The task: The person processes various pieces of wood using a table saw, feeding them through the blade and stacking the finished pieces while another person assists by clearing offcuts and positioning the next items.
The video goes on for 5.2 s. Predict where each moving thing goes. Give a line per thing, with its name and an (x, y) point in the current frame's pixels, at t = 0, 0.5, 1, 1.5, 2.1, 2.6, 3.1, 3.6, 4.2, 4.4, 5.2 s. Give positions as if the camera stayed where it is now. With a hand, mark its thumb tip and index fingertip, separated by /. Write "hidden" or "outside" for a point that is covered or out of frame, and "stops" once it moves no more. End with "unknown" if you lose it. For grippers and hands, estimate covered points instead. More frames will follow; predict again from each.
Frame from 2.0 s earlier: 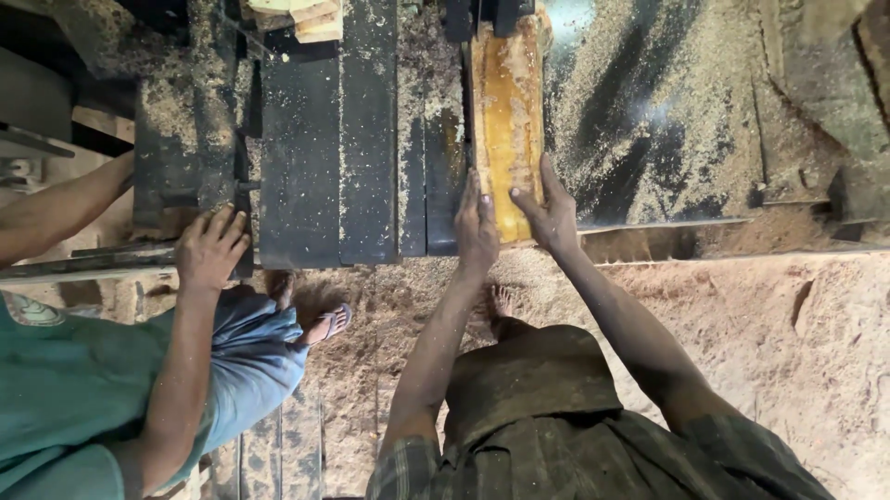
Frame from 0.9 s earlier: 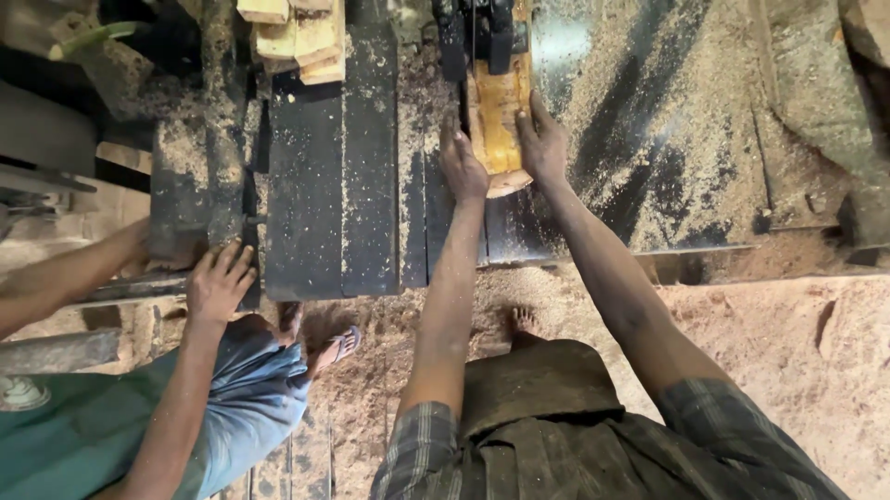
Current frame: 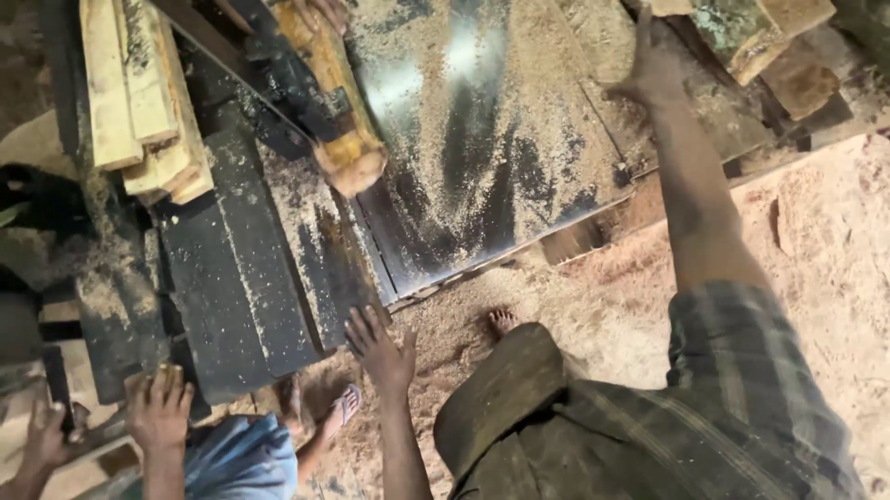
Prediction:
short yellow-orange wood block: (330, 92) (330, 92) (330, 92) (330, 92) (330, 92) (330, 92) (330, 92) (330, 92) (330, 92) (475, 120) (410, 375)
long pale plank with pointed end: (601, 42) (552, 89) (515, 299) (444, 393) (388, 416) (351, 363) (320, 266) (325, 206) (331, 175) (476, 91) (476, 91)
left hand: (155, 387)/(171, 369) (358, 330)/(335, 321) (513, 358)/(498, 331) outside/(487, 465) (498, 490)/(468, 454) (480, 481)/(455, 437) (460, 404)/(404, 366) (433, 329)/(381, 300) (408, 209)/(352, 185) (419, 211)/(360, 193) (475, 403)/(468, 370)
right hand: (600, 94)/(648, 10) (546, 167)/(566, 114) (540, 297)/(546, 255) (463, 432)/(490, 354) (419, 424)/(454, 335) (411, 388)/(443, 312) (432, 404)/(435, 324) (427, 340)/(423, 280) (513, 108)/(555, 20) (533, 105)/(557, 29) (488, 402)/(505, 331)

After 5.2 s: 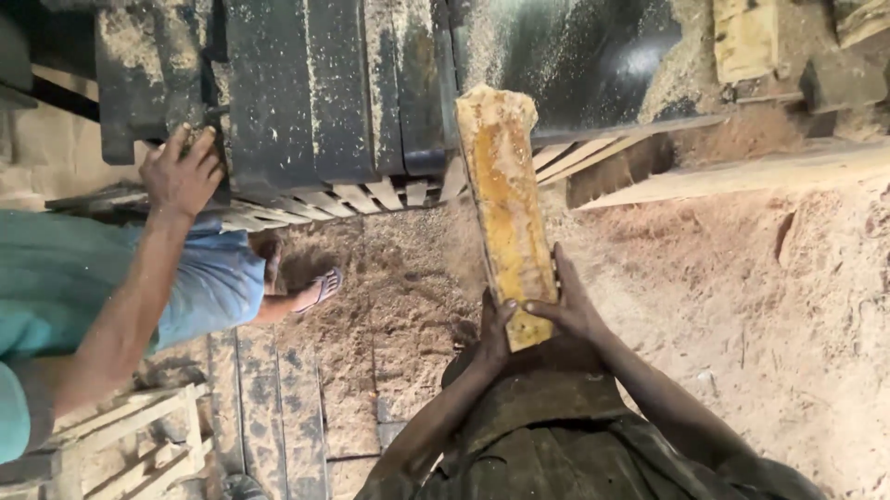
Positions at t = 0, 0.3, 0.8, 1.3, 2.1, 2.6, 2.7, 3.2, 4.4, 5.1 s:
short yellow-orange wood block: (508, 215) (484, 161) (482, 96) (469, 43) outside outside stops
long pale plank with pointed end: outside outside outside outside outside outside outside (545, 162) (451, 168) (448, 97)
left hand: (513, 302)/(506, 277) (470, 254)/(451, 224) (474, 185)/(453, 152) (438, 127)/(438, 102) (428, 36)/(427, 20) (412, 50)/(392, 37) (453, 104)/(425, 83) (524, 297)/(517, 272) (491, 377)/(484, 357) (479, 298)/(451, 264)
right hand: (525, 306)/(557, 243) (486, 243)/(511, 188) (480, 172)/(510, 125) (494, 109)/(507, 79) (520, 38)/(520, 23) outside (633, 23)/outside (508, 234)/(534, 190) (447, 315)/(478, 248) (469, 286)/(470, 225)

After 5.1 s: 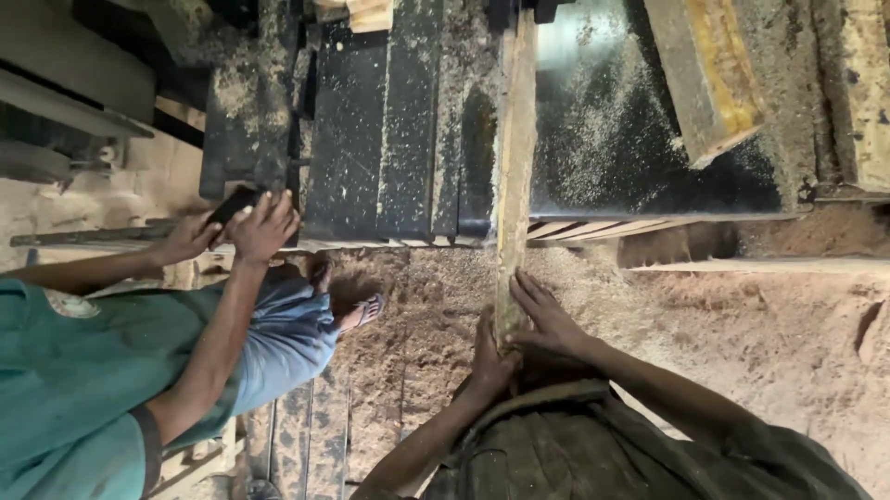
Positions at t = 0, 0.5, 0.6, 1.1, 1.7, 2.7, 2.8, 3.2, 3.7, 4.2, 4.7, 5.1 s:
short yellow-orange wood block: (706, 72) (706, 72) (706, 72) (706, 72) (561, 192) (527, 158) (522, 135) (517, 93) (515, 88) (498, 41) (693, 51) (693, 51)
long pale plank with pointed end: (515, 167) (533, 93) (537, 78) (545, 50) hidden hidden hidden hidden hidden hidden hidden hidden
long yellowish slab with dark spots: (862, 90) (862, 90) (862, 90) (862, 90) (862, 90) (862, 90) (862, 90) (862, 90) (862, 90) (862, 90) (800, 48) (673, 119)
left hand: (515, 350)/(491, 311) (522, 255)/(491, 214) (523, 235)/(493, 195) (533, 139)/(473, 103) (547, 302)/(540, 269) (512, 242)/(493, 213) (510, 210)/(494, 182) (502, 190)/(488, 164) (498, 186)/(490, 169) (479, 97)/(475, 87) (500, 226)/(482, 187) (591, 277)/(581, 253)
right hand: (507, 337)/(515, 277) (502, 248)/(513, 197) (504, 231)/(514, 179) (667, 94)/(724, 47) (538, 274)/(589, 233) (503, 212)/(546, 163) (501, 183)/(542, 134) (531, 145)/(537, 125) (543, 140)/(539, 128) (520, 51)/(525, 41) (762, 116)/(820, 82) (601, 245)/(647, 204)

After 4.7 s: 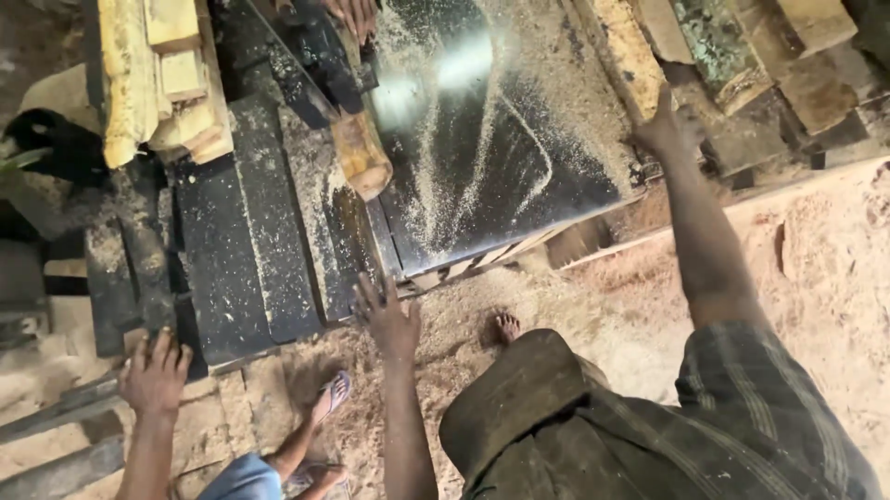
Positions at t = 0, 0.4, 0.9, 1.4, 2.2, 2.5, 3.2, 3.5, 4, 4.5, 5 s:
short yellow-orange wood block: (353, 128) (353, 128) (353, 128) (353, 128) (353, 128) (353, 128) (353, 128) (353, 128) (456, 167) (356, 271) (352, 255)
long yellowish slab with dark spots: (626, 56) (533, 156) (493, 311) (411, 353) (402, 263) (393, 230) (377, 164) (368, 152) hidden hidden hidden
left hand: (416, 297)/(386, 268) (509, 320)/(497, 297) (480, 499)/(494, 478) outside (463, 463)/(433, 410) (451, 400)/(403, 353) (430, 273)/(388, 226) (407, 210)/(350, 178) (466, 311)/(420, 270) (416, 357)/(403, 351) (402, 330)/(390, 322)
right hand: (615, 123)/(653, 81) (515, 280)/(539, 236) (478, 413)/(499, 353) (419, 459)/(434, 387) (401, 313)/(426, 271) (414, 245)/(417, 225) (403, 245)/(401, 196) (449, 142)/(470, 81) (465, 226)/(497, 184) (387, 332)/(416, 267) (378, 302)/(409, 238)

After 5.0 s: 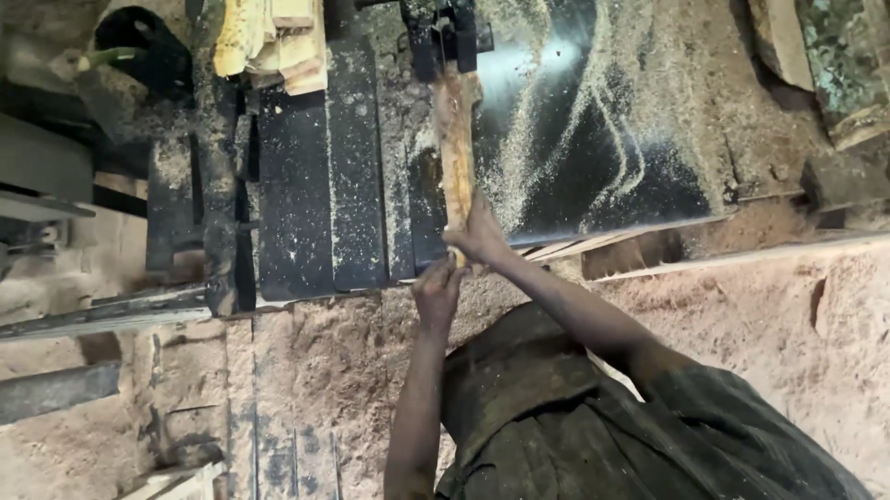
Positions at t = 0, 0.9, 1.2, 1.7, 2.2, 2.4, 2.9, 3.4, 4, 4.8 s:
short yellow-orange wood block: (456, 160) (471, 100) (470, 74) outside outside outside hidden hidden hidden hidden
long narrow yellow-tan wood strip: hidden hidden hidden (748, 0) (771, 0) outside (630, 82) (551, 184) (439, 282) (430, 224)
left hand: (465, 267)/(454, 257) (469, 193)/(461, 178) (456, 133)/(455, 118) (462, 231)/(437, 203) (534, 333)/(510, 303) (530, 336)/(508, 310) (540, 280)/(536, 264) (516, 393)/(517, 385) (474, 443)/(469, 412) (477, 399)/(425, 346)
right hand: (444, 238)/(484, 182) (499, 150)/(492, 146) (488, 100)/(484, 95) (574, 136)/(596, 92) (753, 30)/(777, 22) (771, 25)/(767, 34) (567, 261)/(594, 242) (507, 303)/(552, 255) (431, 357)/(470, 290) (421, 296)/(469, 242)

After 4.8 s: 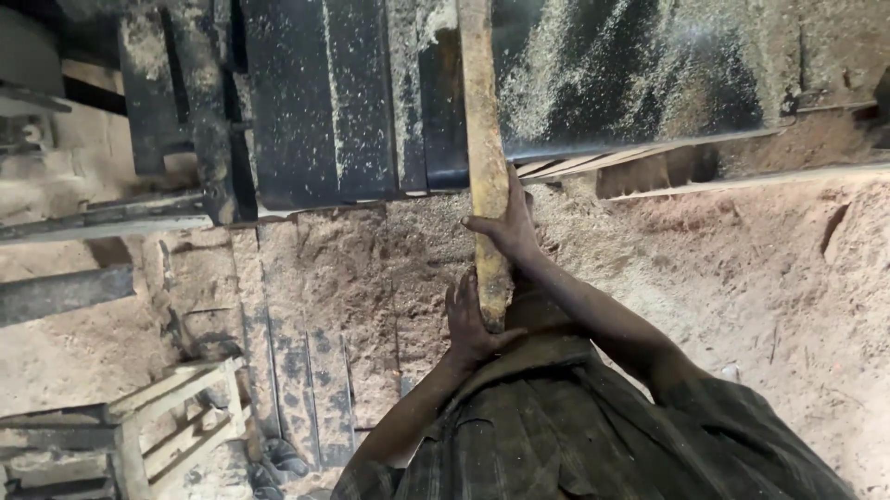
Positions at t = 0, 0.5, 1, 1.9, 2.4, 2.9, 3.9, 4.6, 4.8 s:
long narrow yellow-tan wood strip: (483, 146) (483, 114) (502, 67) outside hidden hidden hidden hidden hidden
thin tapered pale wood strip: hidden hidden hidden outside (616, 120) (491, 195) (472, 63) (493, 21) outside
left hand: (520, 329)/(470, 277) (507, 282)/(462, 239) (517, 213)/(471, 160) (520, 113)/(468, 79) (581, 283)/(570, 257) (506, 379)/(503, 362) (494, 234)/(489, 229) (499, 169)/(470, 126) (490, 90)/(451, 44)
right hand: (466, 225)/(518, 166) (485, 249)/(500, 177) (506, 206)/(516, 133) outside (572, 245)/(616, 203) (472, 331)/(507, 265) (444, 119)/(492, 73) (478, 127)/(500, 96) (459, 45)/(471, 30)

